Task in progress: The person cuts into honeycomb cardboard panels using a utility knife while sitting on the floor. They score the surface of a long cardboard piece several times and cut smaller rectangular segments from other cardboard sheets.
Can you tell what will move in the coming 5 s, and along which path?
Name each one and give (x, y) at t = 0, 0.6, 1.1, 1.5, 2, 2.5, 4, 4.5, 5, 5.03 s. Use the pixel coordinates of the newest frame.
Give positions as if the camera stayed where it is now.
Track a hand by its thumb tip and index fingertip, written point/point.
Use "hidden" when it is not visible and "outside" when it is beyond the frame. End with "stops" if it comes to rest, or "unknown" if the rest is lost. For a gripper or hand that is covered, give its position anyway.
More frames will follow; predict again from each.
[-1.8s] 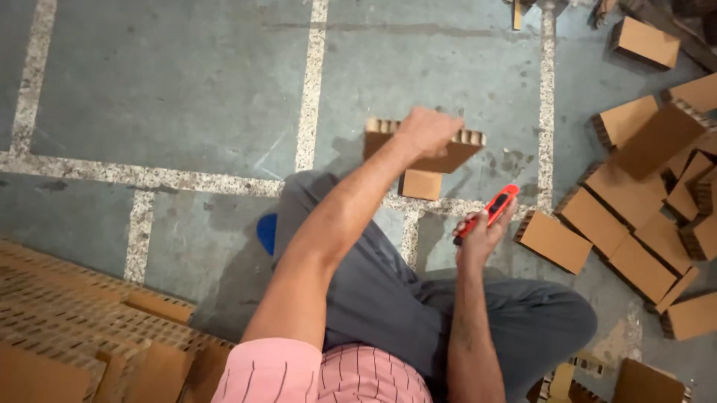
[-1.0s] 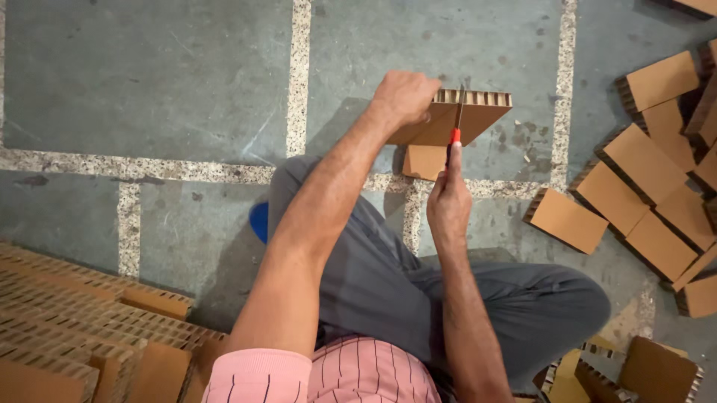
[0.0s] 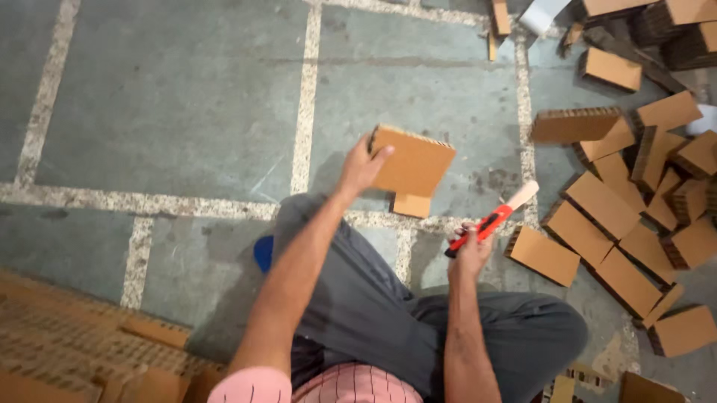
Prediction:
red utility knife: (491, 222) (470, 216) (453, 212) (451, 195) (439, 168) (417, 206) hidden hidden (461, 206) (458, 209)
short honeycomb cardboard panel: (410, 161) (423, 207) (422, 203) (421, 163) (419, 158) (412, 157) hidden hidden hidden hidden
small cardboard rectangle: (575, 124) (593, 102) stops
left hand: (391, 146)/(382, 131) (387, 219)/(400, 215) (416, 206)/(421, 183) (419, 164)/(420, 147) (420, 158)/(419, 140) (418, 158)/(416, 142) outside (67, 307)/(43, 294) (113, 212)/(72, 231) (140, 204)/(97, 218)
right hand: (471, 228)/(487, 219) (443, 225)/(442, 216) (432, 221)/(445, 206) (441, 216)/(460, 193) (432, 197)/(443, 167) (417, 222)/(423, 198) unknown

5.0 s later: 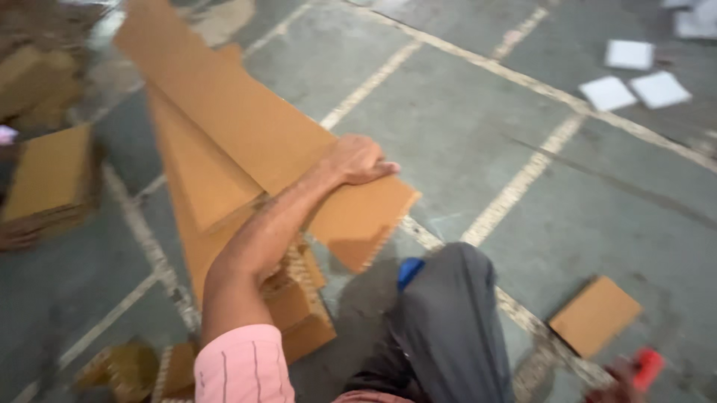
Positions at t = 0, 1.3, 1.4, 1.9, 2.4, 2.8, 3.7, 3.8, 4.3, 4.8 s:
red utility knife: (643, 369) (673, 369) (663, 344) (659, 331) (663, 323) (593, 351) (661, 337) (665, 330) (598, 355) (702, 398)
long honeycomb cardboard panel: (263, 132) (467, 195) (468, 196) (477, 202) (479, 205) (466, 197) (479, 208) (483, 204) (471, 201) (475, 203)
small cardboard rectangle: hidden hidden hidden hidden hidden (677, 336) outside stops
small cardboard rectangle: hidden hidden hidden hidden hidden hidden hidden hidden (684, 336) outside
left hand: (401, 170)/(369, 167) (620, 305)/(626, 283) (623, 304)/(629, 282) (632, 301)/(638, 277) (631, 304)/(636, 280) (622, 300)/(627, 278) (641, 305)/(644, 285) (645, 304)/(649, 284) (643, 293)/(659, 277) (623, 301)/(628, 283)
right hand: (601, 372)/(605, 350) (639, 388)/(690, 377) (632, 368)/(675, 349) (630, 356)/(666, 335) (632, 347)/(671, 325) (578, 375)/(600, 346) (630, 357)/(671, 338) (633, 355)/(673, 336) (593, 374)/(613, 339) (661, 400)/outside

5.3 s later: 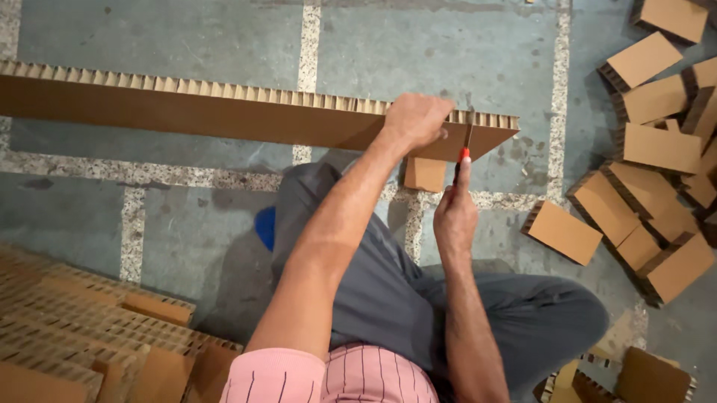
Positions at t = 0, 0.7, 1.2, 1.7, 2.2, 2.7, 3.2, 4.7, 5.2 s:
red utility knife: (464, 157) (467, 145) (454, 194) (466, 158) (463, 153) (437, 191) (468, 168) (531, 214) (462, 159)
long honeycomb cardboard panel: (255, 113) (266, 112) (225, 108) (253, 114) (262, 116) (220, 108) (253, 113) (217, 123) (276, 119)
small cardboard rectangle: hidden hidden (508, 152) (509, 180) (509, 180) (509, 180) hidden hidden hidden
small cardboard rectangle: hidden hidden hidden hidden hidden (481, 144) (559, 171) stops
small cardboard rectangle: hidden hidden hidden hidden hidden hidden hidden (571, 101) (608, 97)
left hand: (445, 136)/(441, 115) (446, 131)/(441, 110) (428, 135)/(434, 109) (436, 139)/(434, 117) (438, 136)/(435, 114) (432, 137)/(435, 115) (429, 138)/(427, 117) (403, 149)/(407, 127) (427, 137)/(424, 116)
right hand: (450, 189)/(472, 159) (455, 179)/(474, 147) (449, 203)/(459, 176) (451, 189)/(474, 159) (450, 184)/(470, 152) (435, 204)/(439, 189) (455, 197)/(479, 166) (543, 207)/(548, 198) (448, 190)/(469, 158)

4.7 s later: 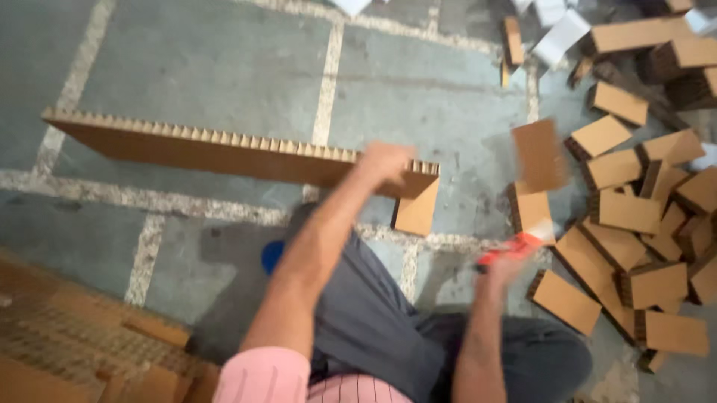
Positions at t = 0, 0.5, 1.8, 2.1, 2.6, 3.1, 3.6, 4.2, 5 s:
red utility knife: (513, 249) (448, 194) (529, 239) (445, 193) (445, 181) (416, 218) (468, 209) (441, 177) (469, 230)
long honeycomb cardboard panel: (247, 156) (294, 156) (297, 154) (319, 156) (321, 159) (292, 152) (337, 159) (339, 158) (323, 154)
small cardboard rectangle: (540, 154) (567, 150) stops
small cardboard rectangle: hidden hidden hidden hidden hidden (464, 178) (522, 188) stops
left hand: (399, 186)/(403, 167) (420, 176)/(417, 159) (400, 175)/(402, 156) (422, 176)/(420, 158) (424, 170)/(423, 153) (416, 176)/(419, 158) (418, 174)/(416, 157) (419, 168)/(417, 151) (381, 170)/(387, 155)
right hand: (523, 242)/(527, 235) (437, 221)/(454, 193) (510, 251)/(545, 231) (435, 222)/(452, 195) (437, 208)/(453, 179) (416, 243)/(421, 219) (453, 232)/(477, 205) (433, 206)/(447, 178) (458, 241)/(483, 225)

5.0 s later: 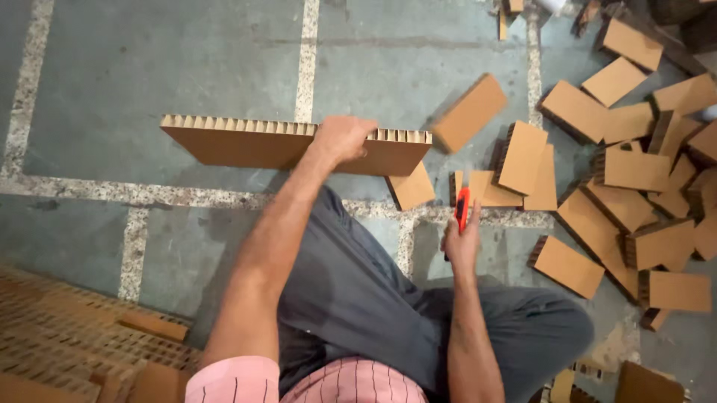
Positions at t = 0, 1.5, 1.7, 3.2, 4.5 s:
red utility knife: (462, 209) (608, 191) (564, 193) (669, 370) outside
long honeycomb cardboard panel: (296, 143) (309, 159) (324, 150) (367, 162) (377, 150)
left hand: (362, 154)/(367, 138) (382, 169)/(383, 147) (373, 162)/(375, 139) (371, 162)/(367, 136) (370, 153)/(373, 123)
right hand: (450, 223)/(476, 203) (594, 194)/(617, 183) (548, 200)/(551, 196) (665, 395)/(683, 373) outside

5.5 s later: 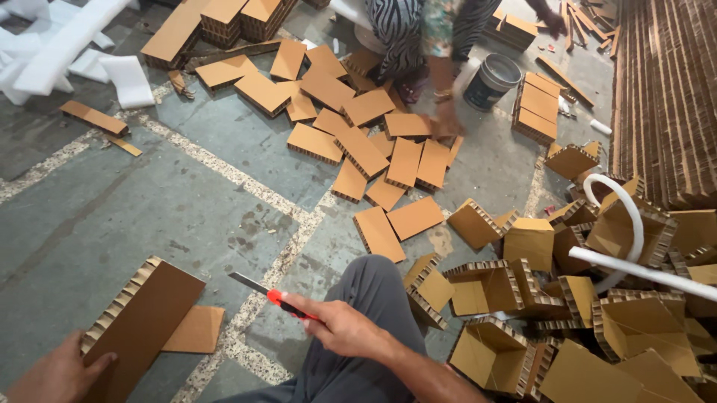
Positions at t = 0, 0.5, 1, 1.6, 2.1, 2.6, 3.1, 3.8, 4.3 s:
red utility knife: (282, 300) (260, 320) (257, 330) (188, 320) (169, 319) (174, 308) (238, 302) (252, 285) (242, 289)
long honeycomb cardboard panel: (118, 341) (123, 348) (114, 357) outside (73, 402) outside outside outside outside
small cardboard rectangle: hidden hidden hidden hidden hidden hidden (236, 239) (324, 114) (324, 114)
left hand: (109, 356)/(82, 346) (123, 351)/(95, 340) (126, 350)/(97, 343) (123, 346)/(100, 334) (127, 343)/(103, 329) (124, 346)/(95, 335) (133, 351)/(110, 340) (130, 338)/(97, 312) (111, 360)/(88, 352)
right hand: (306, 325)/(284, 292) (278, 341)/(258, 310) (275, 351)/(257, 320) (213, 343)/(192, 316) (199, 341)/(172, 317) (202, 335)/(181, 309) (245, 313)/(238, 283) (253, 300)/(251, 271) (244, 309)/(248, 276)

